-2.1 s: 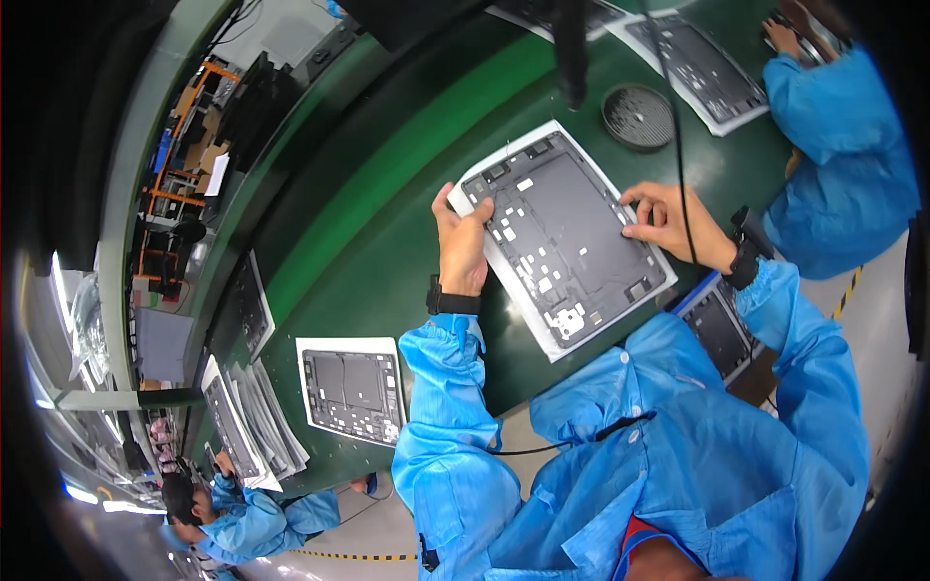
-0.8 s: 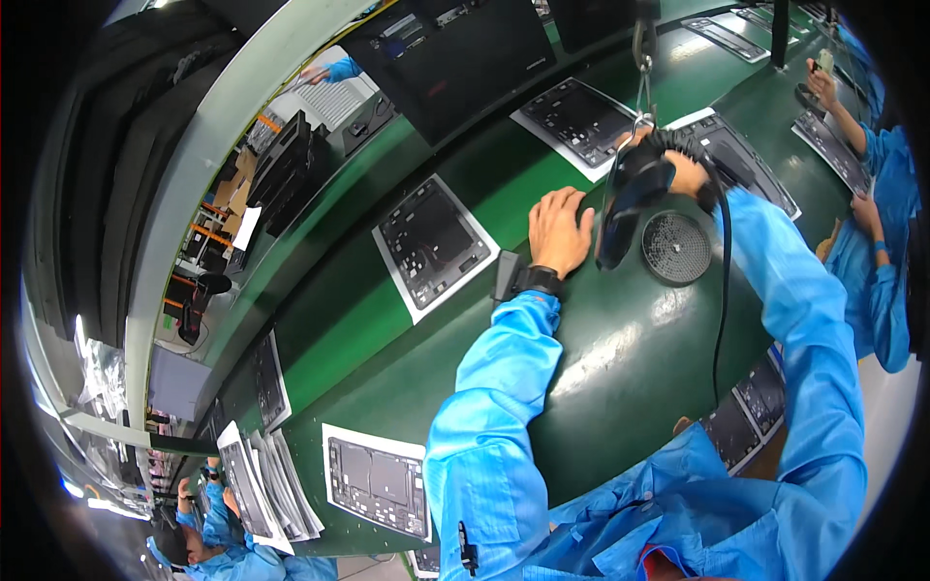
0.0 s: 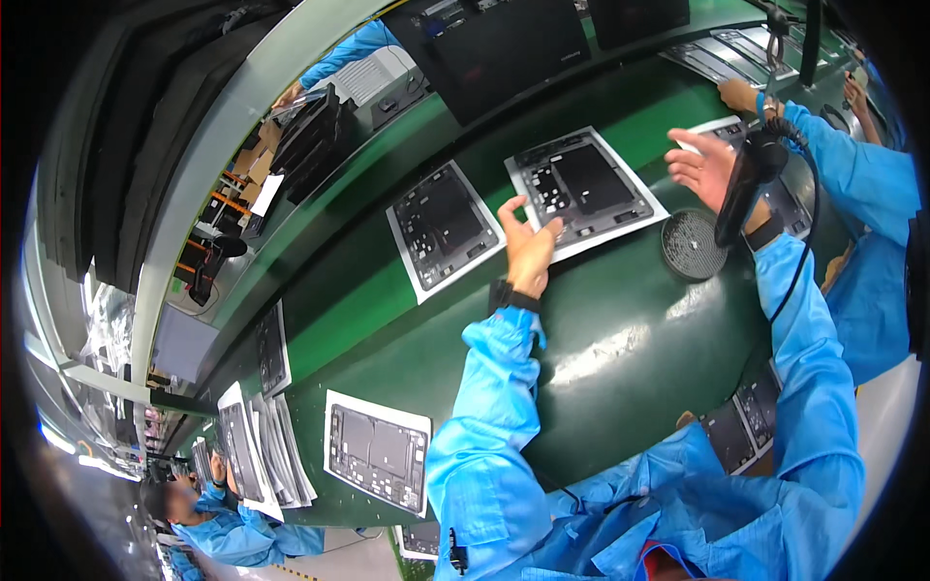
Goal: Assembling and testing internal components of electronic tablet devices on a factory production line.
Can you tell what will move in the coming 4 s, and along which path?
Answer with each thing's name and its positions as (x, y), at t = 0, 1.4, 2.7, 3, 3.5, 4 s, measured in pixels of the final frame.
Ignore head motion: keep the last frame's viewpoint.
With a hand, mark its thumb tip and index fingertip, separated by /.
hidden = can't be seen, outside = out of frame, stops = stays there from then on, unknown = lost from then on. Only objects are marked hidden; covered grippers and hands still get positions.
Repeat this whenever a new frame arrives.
tablet chassis on white sheet: (581, 189) (657, 349) (648, 367) stops
black corded electric screwdriver: (748, 177) (757, 179) (668, 216) (664, 216) (660, 218) (657, 219)
left hand: (564, 221)/(531, 198) (611, 310)/(608, 294) stops
right hand: (700, 145)/(673, 139) (733, 167)/(726, 169) (626, 220)/(622, 233) (622, 226)/(617, 226) (616, 225)/(613, 241) (611, 233)/(608, 229)

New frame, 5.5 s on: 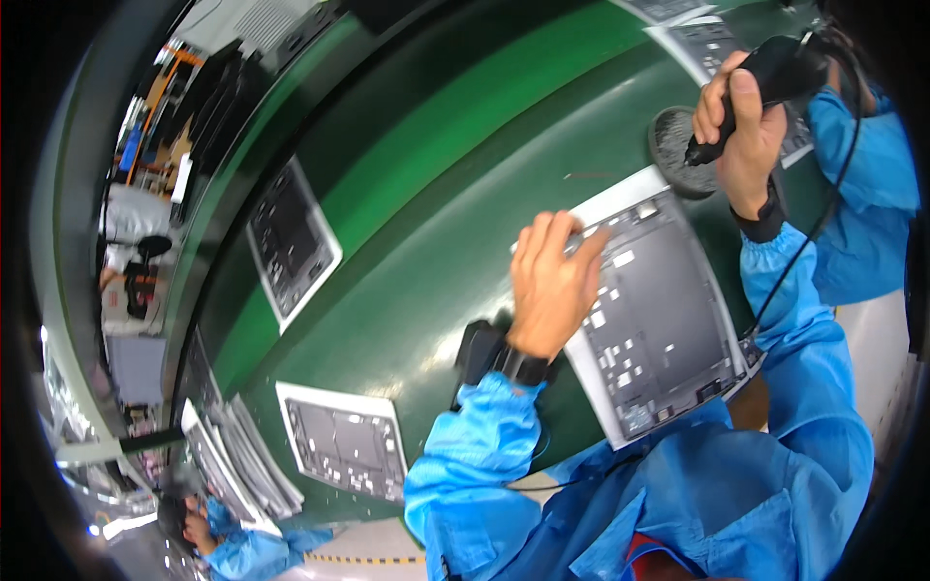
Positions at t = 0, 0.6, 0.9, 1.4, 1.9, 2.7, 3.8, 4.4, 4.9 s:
tablet chassis on white sheet: (650, 312) (650, 309) (651, 310) (650, 311) (643, 334) (643, 337) (656, 336) (650, 303) (636, 276)
black corded electric screwdriver: (756, 90) (773, 85) (771, 84) (775, 93) (615, 144) (603, 154) (602, 144) hidden hidden
left hand: (594, 251)/(602, 234) (583, 259)/(600, 238) (584, 257)/(599, 238) (586, 249)/(573, 230) (590, 246)/(564, 235) (590, 246)/(567, 233) (610, 223)/(587, 218) (592, 218)/(564, 215) (530, 245)/(513, 232)
right hand: (738, 74)/(716, 71) (750, 65)/(736, 64) (747, 63)/(733, 62) (762, 75)/(731, 63) (568, 157)/(557, 157) (553, 170)/(551, 178) (578, 136)/(582, 141) unknown

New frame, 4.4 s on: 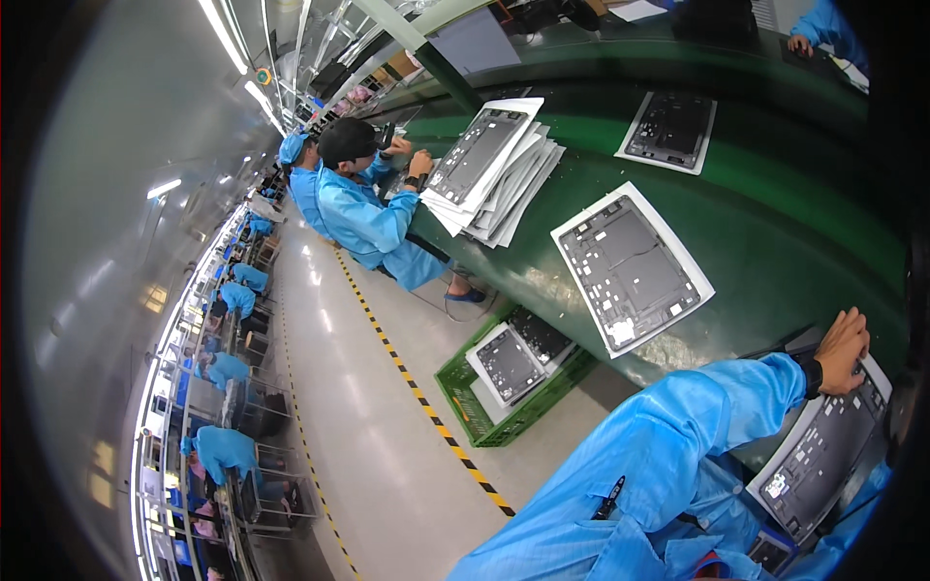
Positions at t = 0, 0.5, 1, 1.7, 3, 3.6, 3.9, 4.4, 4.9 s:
tablet chassis on white sheet: (821, 453) (826, 435) (823, 396) (842, 239) (842, 189) stops
tablet chassis on white sheet: hidden hidden hidden hidden hidden (899, 256) (869, 337) (853, 411) (869, 432)
left hand: (857, 376)/(856, 354) (833, 343)/(838, 326) (841, 309)/(838, 271) (805, 219)/(770, 188) (847, 306)/(859, 294) (864, 280)/(857, 254) (834, 350)/(828, 288) (796, 443)/(831, 376) (856, 365)/(869, 334)

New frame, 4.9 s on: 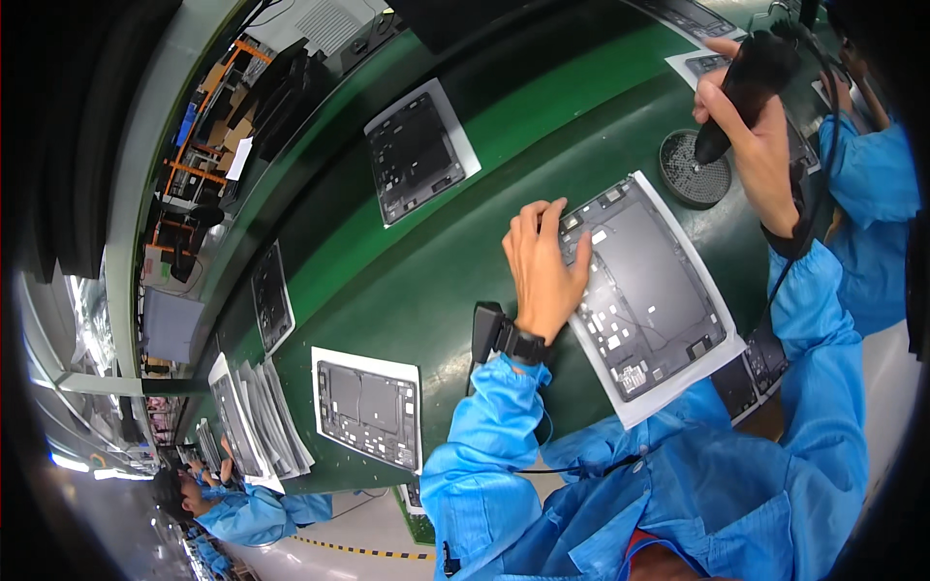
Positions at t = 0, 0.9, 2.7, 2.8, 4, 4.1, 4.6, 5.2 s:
black corded electric screwdriver: (744, 92) (737, 102) (676, 130) (664, 137) (644, 139) stops
right hand: (704, 87)/(704, 47) (716, 88)/(713, 102) (637, 123)/(645, 134) (614, 141)/(626, 154) (603, 139)/(604, 156) (605, 139)/(613, 150) stops

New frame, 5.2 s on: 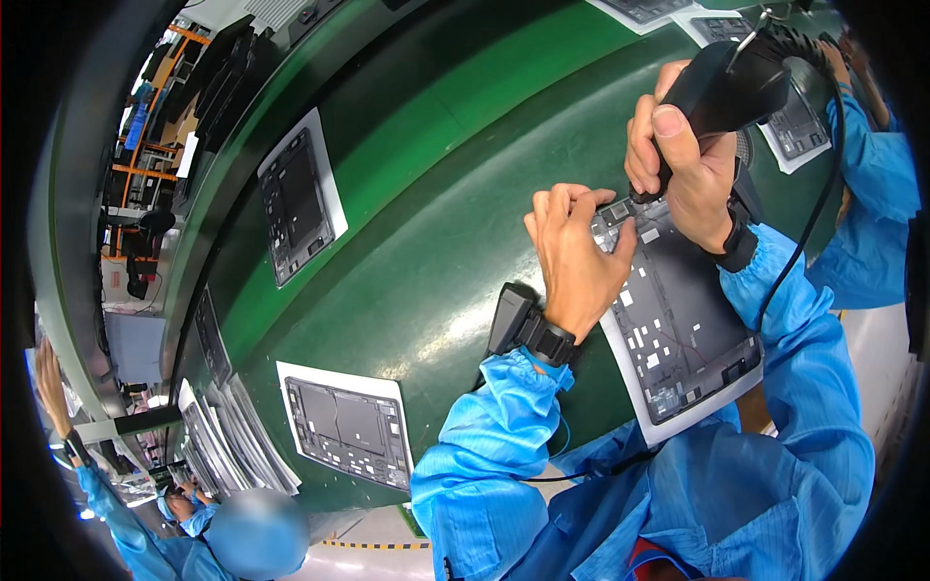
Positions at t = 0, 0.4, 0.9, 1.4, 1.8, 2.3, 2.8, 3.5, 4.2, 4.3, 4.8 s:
black corded electric screwdriver: (706, 107) (700, 101) (695, 103) (694, 108) (693, 111) (694, 110) (694, 107) (787, 81) (801, 75) (796, 72) (793, 73)
left hand: (627, 222)/(612, 196) (623, 222)/(611, 201) (623, 220)/(612, 202) (623, 221)/(612, 201) (623, 220)/(614, 201) (623, 220)/(614, 201) (623, 222)/(612, 201) (618, 232)/(630, 209) (601, 247)/(627, 211) stops
right hand: (654, 104)/(650, 104) (643, 95)/(642, 131) (636, 104)/(645, 138) (636, 110)/(647, 127) (633, 113)/(648, 132) (633, 112)/(649, 131) (632, 110)/(649, 128) (764, 55)/(754, 67) (774, 51)/(767, 60) (770, 47)/(764, 56) (765, 50)/(758, 54)

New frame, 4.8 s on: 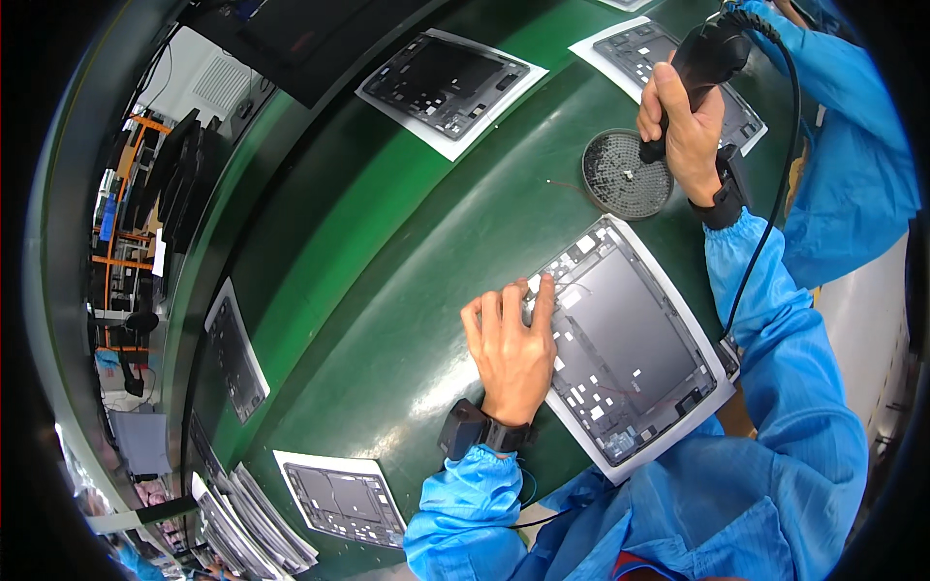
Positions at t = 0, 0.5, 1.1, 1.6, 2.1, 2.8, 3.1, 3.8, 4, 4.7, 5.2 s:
tablet chassis on white sheet: (625, 347) (613, 363) (613, 367) (613, 368) (614, 368) (613, 369) (615, 362) (618, 352) (611, 352) (383, 325) (288, 293)
tablet chassis on white sheet: (448, 87) (448, 87) (448, 87) (448, 87) (448, 87) (448, 87) (448, 87) (448, 87) (448, 87) (448, 87) (336, 175)
black corded electric screwdriver: (697, 80) (542, 189) (527, 206) (518, 225) (515, 228) (518, 227) (552, 196) (758, 45) stops
left hand: (532, 312)/(548, 277) (539, 292)/(516, 285) (544, 292)/(518, 283) (542, 291)/(515, 282) (541, 292)/(517, 282) (539, 293)/(518, 282) (538, 290)/(513, 279) (518, 307)/(498, 301) (504, 268)/(472, 260) (282, 280)/(260, 278) (228, 279)/(214, 282)
right hand: (660, 67)/(655, 73) (486, 211)/(501, 202) (476, 226)/(492, 218) (468, 245)/(495, 242) (466, 245)/(484, 258) (469, 247)/(487, 260) (502, 218)/(501, 189) (664, 301)/(659, 263) (662, 303)/(659, 264) (522, 321)/(495, 311) (395, 223)/(390, 222)

